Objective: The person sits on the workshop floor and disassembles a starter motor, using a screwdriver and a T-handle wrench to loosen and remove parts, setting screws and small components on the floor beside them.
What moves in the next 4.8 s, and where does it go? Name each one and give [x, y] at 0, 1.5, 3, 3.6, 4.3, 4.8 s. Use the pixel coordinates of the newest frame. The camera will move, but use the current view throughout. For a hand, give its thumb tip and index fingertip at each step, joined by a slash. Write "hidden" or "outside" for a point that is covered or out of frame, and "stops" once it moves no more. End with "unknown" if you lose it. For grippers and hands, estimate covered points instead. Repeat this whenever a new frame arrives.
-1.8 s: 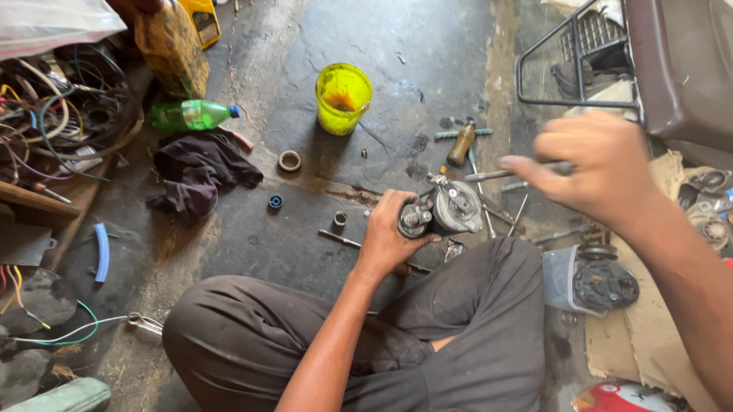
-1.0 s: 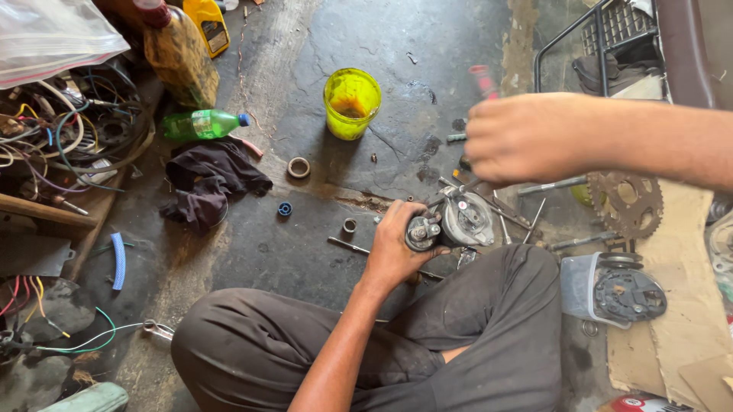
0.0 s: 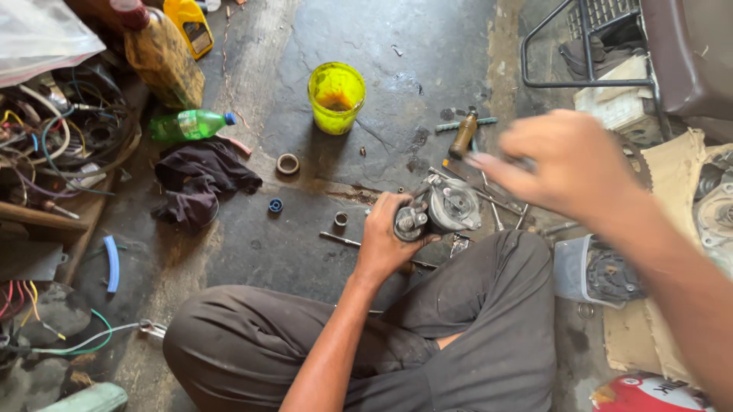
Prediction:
red-handled socket wrench: [521, 160] [558, 159] [486, 91] hidden hidden hidden
left hand: [438, 239]/[412, 203] [437, 238]/[409, 200] [440, 239]/[412, 203] [428, 240]/[416, 216] [422, 233]/[405, 210] [415, 242]/[388, 209]
right hand: [475, 168]/[522, 165] [492, 215]/[541, 213] [439, 156]/[479, 154] [493, 142]/[511, 155] [436, 175]/[439, 171] [484, 166]/[485, 154]

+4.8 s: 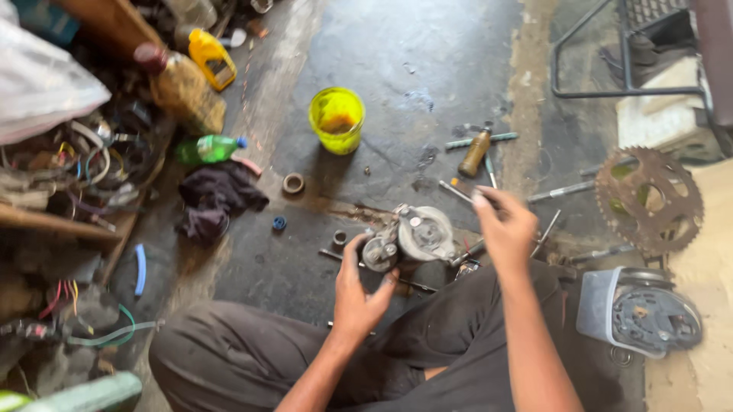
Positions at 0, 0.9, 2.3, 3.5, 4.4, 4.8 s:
teal T-handle wrench: [490, 168] [490, 168] hidden [511, 178] [403, 190] [390, 259]
left hand: [394, 270]/[369, 234] [391, 271]/[375, 238] [385, 212]/[372, 197] [396, 251]/[383, 231] [404, 258]/[382, 223] [414, 262]/[388, 220]
right hand: [473, 192]/[475, 179] [397, 262]/[394, 241] [524, 116]/[528, 114] [518, 190]/[507, 140] [475, 178]/[480, 70] [562, 166]/[644, 51]

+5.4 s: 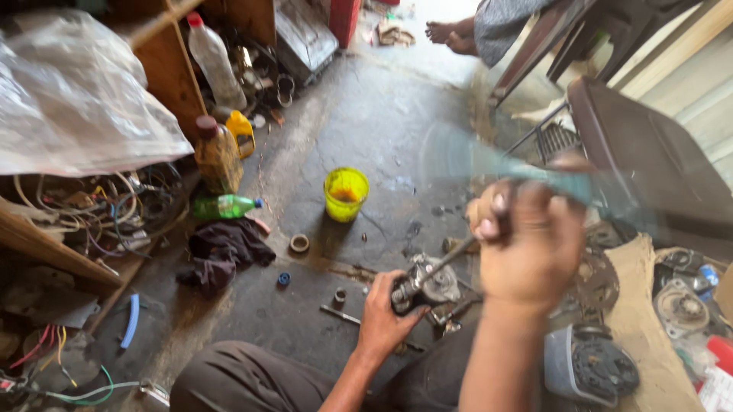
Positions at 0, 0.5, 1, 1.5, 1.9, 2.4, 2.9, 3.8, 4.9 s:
teal T-handle wrench: [504, 217] [517, 218] [504, 238] [524, 238] [517, 233] [512, 232] [507, 232] [603, 167] [475, 232]
dark cloth rag: [226, 253] [226, 253] [226, 253] [226, 253] [226, 253] [226, 253] [226, 253] [226, 253] [265, 246]
left hand: [427, 309]/[405, 275] [426, 308]/[404, 274] [429, 310]/[405, 274] [431, 312]/[409, 264] [432, 313]/[407, 267] [435, 316]/[410, 273] [437, 317]/[410, 272] [407, 309]/[389, 270] [244, 233]/[238, 240]
right hand: [544, 196]/[552, 154] [567, 202]/[580, 142] [610, 219]/[563, 216] [560, 233]/[560, 212] [534, 224]/[542, 207] [533, 218]/[566, 216] [518, 222]/[565, 221] [662, 143]/[680, 153] [413, 313]/[450, 281]

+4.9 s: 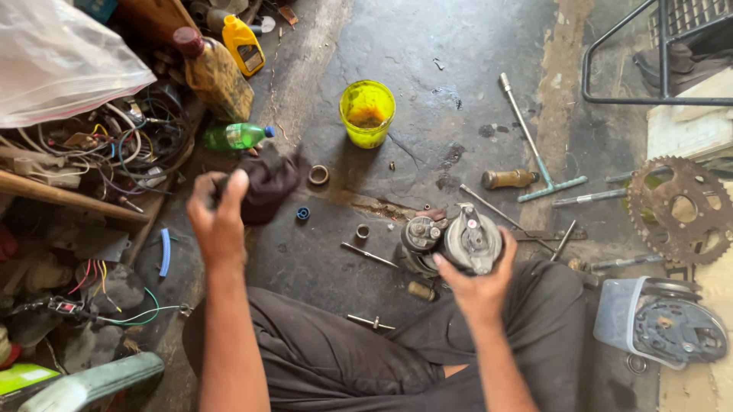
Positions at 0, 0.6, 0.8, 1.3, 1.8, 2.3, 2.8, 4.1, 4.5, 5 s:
dark cloth rag: [263, 185] [429, 247] [406, 250] [433, 318] [495, 264] [484, 257] [544, 243] [526, 284] [487, 283] [489, 268]
left hand: [239, 172]/[235, 178] [414, 225]/[421, 222] [406, 240]/[417, 226] [463, 368]/[455, 319] [443, 285]/[426, 221] [441, 273]/[437, 219] [452, 270]/[439, 218] [452, 270]/[438, 223] [447, 272]/[437, 223] [453, 269]/[435, 228]
right hand: [440, 259]/[490, 222] [477, 261]/[490, 219] [480, 259]/[486, 223] [492, 335]/[522, 300] [495, 278]/[495, 237] [498, 287]/[473, 244] [565, 246]/[588, 197] [534, 280]/[559, 258] [505, 309]/[485, 254] [486, 280]/[493, 240]

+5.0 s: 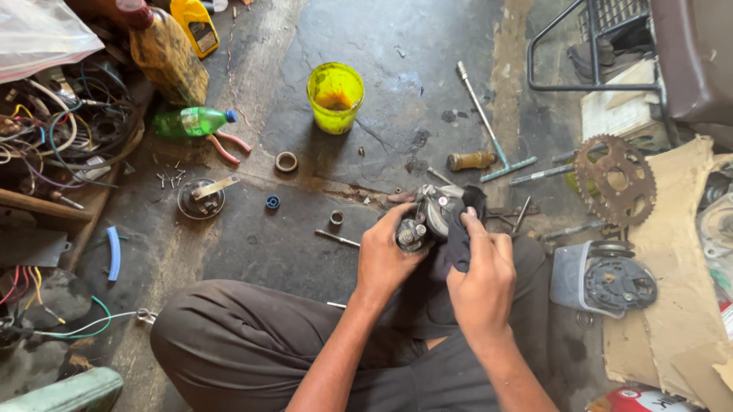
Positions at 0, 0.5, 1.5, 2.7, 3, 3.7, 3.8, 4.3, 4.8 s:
metal starter motor: [431, 217] [434, 220] [434, 227] [446, 243] [450, 242] [445, 248] [445, 250] [447, 252] [454, 249]
dark cloth rag: [460, 243] [408, 370] stops
thin steel T-handle wrench: [488, 209] [488, 209] [488, 209] [541, 183] [533, 297] [518, 297] [512, 299] [530, 304] [515, 322]
left hand: [433, 243]/[413, 204] [409, 264]/[394, 215] [421, 255]/[412, 199] [422, 257]/[447, 221] [428, 261]/[448, 219] [422, 241]/[436, 232] [428, 241]/[440, 234] [421, 268]/[447, 232] [427, 266]/[464, 224]
right hand: [464, 249]/[470, 210] [480, 354]/[455, 306] [440, 247]/[436, 204] [575, 219]/[583, 206] [563, 323]/[571, 316] [557, 304]/[558, 326] [550, 312]/[556, 337] [561, 337]/[575, 349] [540, 350]/[555, 360]

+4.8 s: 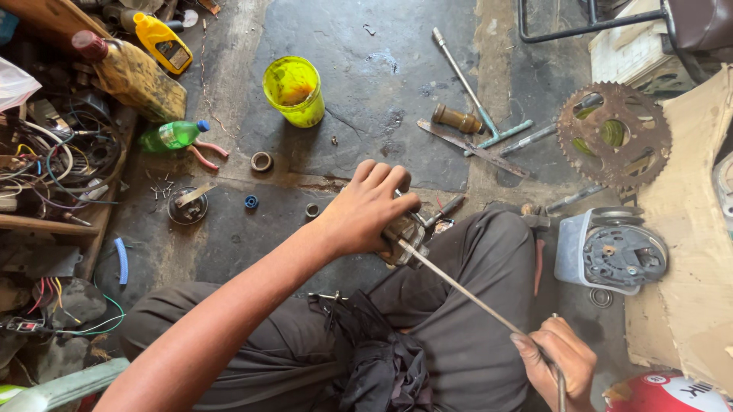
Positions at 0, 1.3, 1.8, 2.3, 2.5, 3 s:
metal starter motor: [401, 232] [401, 235] [369, 249] [361, 227] [370, 218] [382, 210]
thin steel T-handle wrench: [481, 304] [571, 327] [547, 327] [547, 322] [554, 311] hidden
left hand: [382, 252]/[412, 206] [372, 250]/[403, 212] [368, 214]/[362, 234] [330, 209]/[347, 234] [325, 204]/[355, 225] [354, 242]/[329, 197]
right hand: [513, 333]/[530, 344] [641, 341]/[648, 353] [563, 336]/[581, 341] [541, 326]/[565, 324] [511, 322]/[537, 312] [405, 256]/[421, 202]

